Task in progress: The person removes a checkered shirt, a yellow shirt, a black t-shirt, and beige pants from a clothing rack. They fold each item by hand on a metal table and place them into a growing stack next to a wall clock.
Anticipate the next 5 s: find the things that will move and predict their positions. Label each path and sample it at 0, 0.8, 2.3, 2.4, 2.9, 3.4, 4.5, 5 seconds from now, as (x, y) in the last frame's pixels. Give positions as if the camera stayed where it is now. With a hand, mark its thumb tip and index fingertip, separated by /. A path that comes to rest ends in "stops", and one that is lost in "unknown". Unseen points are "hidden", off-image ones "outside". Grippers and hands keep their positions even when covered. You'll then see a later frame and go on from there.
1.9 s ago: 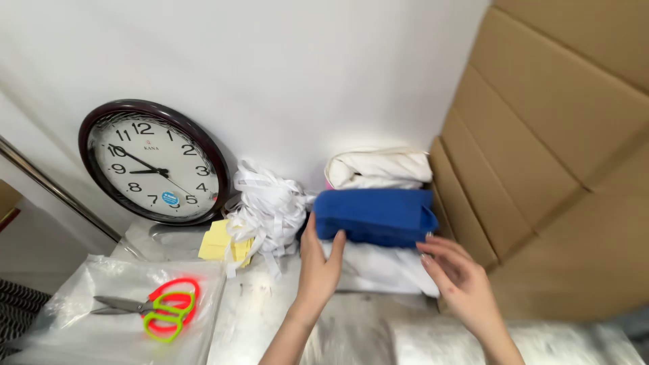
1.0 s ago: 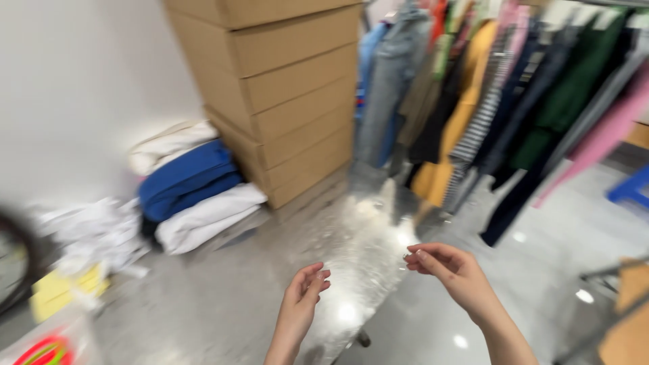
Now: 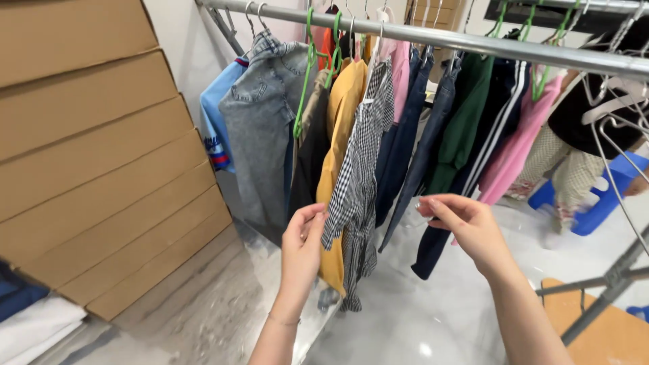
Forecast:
black-and-white checkered shirt: (359, 177) (411, 161) (476, 213) (476, 214) (480, 224) (472, 281) outside outside
silver wire hanger: (377, 49) (423, 63) (619, 138) (620, 141) (645, 184) (632, 166) hidden hidden
left hand: (320, 215)/(323, 205) (420, 117)/(421, 127) (499, 161)/(493, 172) (498, 163)/(481, 173) (505, 172)/(493, 182) (478, 206)/(473, 221) outside outside
right hand: (430, 203)/(423, 202) (419, 88)/(411, 84) (619, 120)/(603, 114) (615, 126)/(600, 121) outside (547, 236)/(544, 219) outside (354, 293)/(352, 289)

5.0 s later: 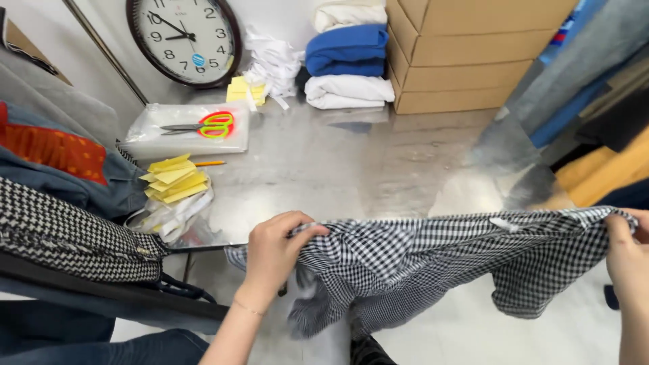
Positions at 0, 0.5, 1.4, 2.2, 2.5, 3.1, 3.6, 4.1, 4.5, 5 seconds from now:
black-and-white checkered shirt: (426, 262) (364, 157) (356, 172) (350, 166) (352, 192) (354, 192) (351, 203) (353, 212) (352, 218) (358, 211)
left hand: (325, 228)/(318, 234) (261, 98)/(252, 114) (263, 178)/(258, 181) (336, 139)/(321, 143) (280, 160)/(267, 157) (269, 193)/(278, 192) (289, 186)/(295, 180) (296, 203)/(293, 204) (292, 208)/(288, 203) (302, 198)/(299, 193)
right hand: (616, 216)/(613, 214) (445, 83)/(456, 90) (427, 153)/(428, 161) (372, 139)/(365, 146) (406, 143)/(416, 134) (432, 181)/(425, 183) (399, 178)/(392, 170) (400, 190)/(403, 195) (402, 190)/(396, 184) (409, 194)/(408, 190)

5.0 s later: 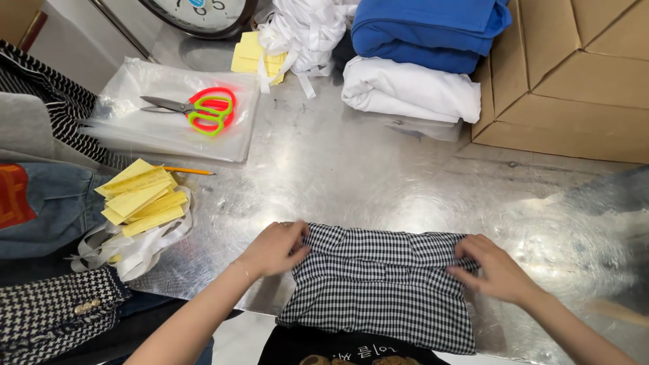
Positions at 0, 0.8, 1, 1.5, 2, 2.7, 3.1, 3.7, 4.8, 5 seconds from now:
black-and-white checkered shirt: (377, 284) (379, 295) (380, 295) (376, 281) (376, 286) (375, 287) (374, 282) (376, 291) (381, 295) (382, 297)
left hand: (306, 252)/(306, 239) (302, 279)/(306, 259) (318, 267)/(310, 231) (307, 235)/(314, 233) (311, 246)/(311, 223) (320, 246)/(311, 217) (305, 232)/(315, 223) (313, 260)/(305, 237) (301, 250)/(310, 247) (308, 282)/(302, 270)
right hand: (454, 270)/(454, 259) (461, 288)/(457, 281) (447, 279)/(440, 247) (453, 242)/(444, 243) (444, 259)/(441, 229) (437, 267)/(439, 229) (451, 241)/(443, 234) (438, 272)/(441, 245) (461, 262)/(453, 256) (450, 305)/(461, 293)

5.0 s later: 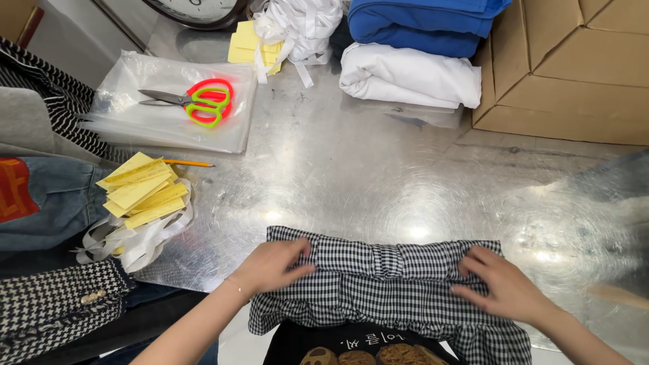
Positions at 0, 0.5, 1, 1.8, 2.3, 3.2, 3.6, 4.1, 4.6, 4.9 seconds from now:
black-and-white checkered shirt: (385, 284) (389, 273) (390, 257) (390, 230) (405, 229) (462, 240) (449, 233) (434, 10) outside outside
left hand: (312, 271)/(306, 259) (305, 238)/(319, 222) (315, 237)/(316, 208) (309, 223)/(301, 199) (310, 219)/(303, 214) (454, 259)/(508, 244) (434, 281)/(455, 216) (387, 83)/(415, 18) outside (419, 1)/outside
right hand: (454, 291)/(466, 280) (470, 251)/(452, 228) (452, 250)/(453, 216) (443, 235)/(453, 222) (388, 233)/(389, 213) (502, 303)/(563, 266) (469, 279)/(482, 233) (484, 74)/(492, 20) outside (488, 9)/outside

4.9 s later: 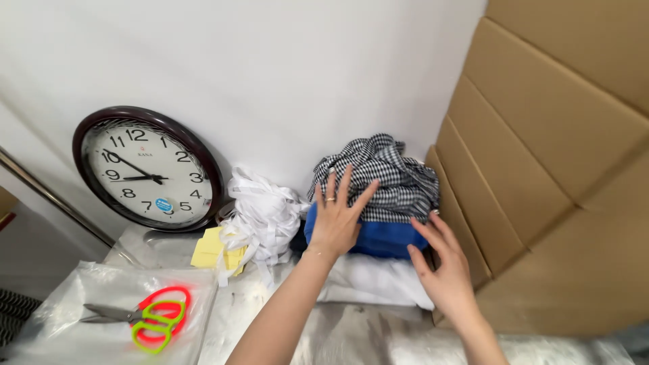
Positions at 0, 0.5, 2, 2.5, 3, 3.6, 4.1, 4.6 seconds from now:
left hand: (357, 227)/(377, 180) outside/(399, 353) outside unknown
right hand: (412, 248)/(412, 219) outside outside unknown

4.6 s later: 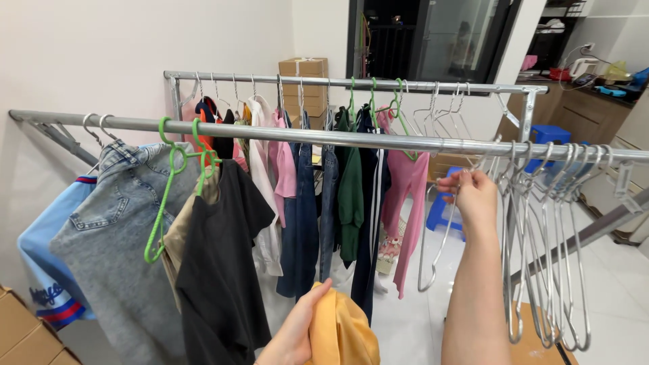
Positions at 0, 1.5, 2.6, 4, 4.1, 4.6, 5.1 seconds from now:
yellow collared shirt: (343, 333) outside outside hidden hidden outside outside
left hand: (331, 278)/(338, 300) outside unknown
right hand: (466, 174)/(453, 177) outside outside outside outside outside outside

